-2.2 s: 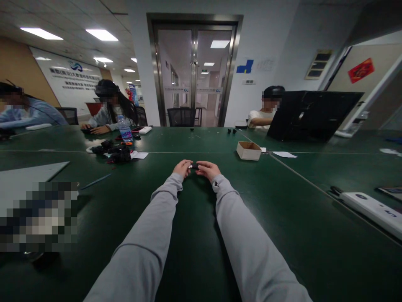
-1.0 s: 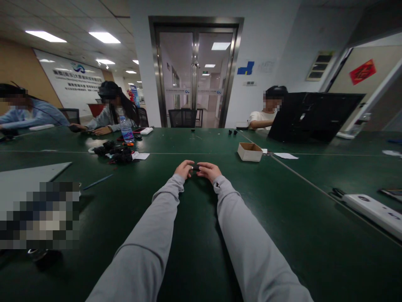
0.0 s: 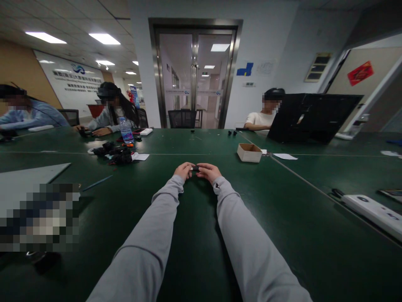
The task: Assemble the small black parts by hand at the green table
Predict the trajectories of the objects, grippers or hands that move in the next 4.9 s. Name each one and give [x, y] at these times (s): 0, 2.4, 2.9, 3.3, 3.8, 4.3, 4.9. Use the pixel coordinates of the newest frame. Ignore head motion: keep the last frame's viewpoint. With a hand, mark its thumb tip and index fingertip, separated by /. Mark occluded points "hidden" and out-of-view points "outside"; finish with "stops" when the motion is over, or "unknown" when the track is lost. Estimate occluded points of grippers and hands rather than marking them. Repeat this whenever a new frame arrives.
small black cylindrical connector: [195, 169] hidden hidden [376, 252] stops
small black cylindrical connector: [36, 256] hidden [90, 228] [157, 185] [192, 166] stops

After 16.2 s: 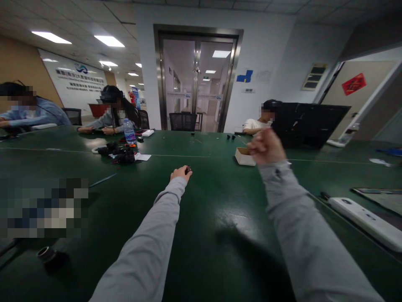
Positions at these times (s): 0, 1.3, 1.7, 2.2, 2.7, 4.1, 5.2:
small black cylindrical connector: [188, 170] [196, 168] stops
right hand: [247, 137]/[238, 141] [198, 169]/[199, 165] [200, 168]/[200, 164] [204, 165]/[204, 166] [198, 169]/[200, 166] [201, 163]/[202, 168] [199, 165]/[200, 169]

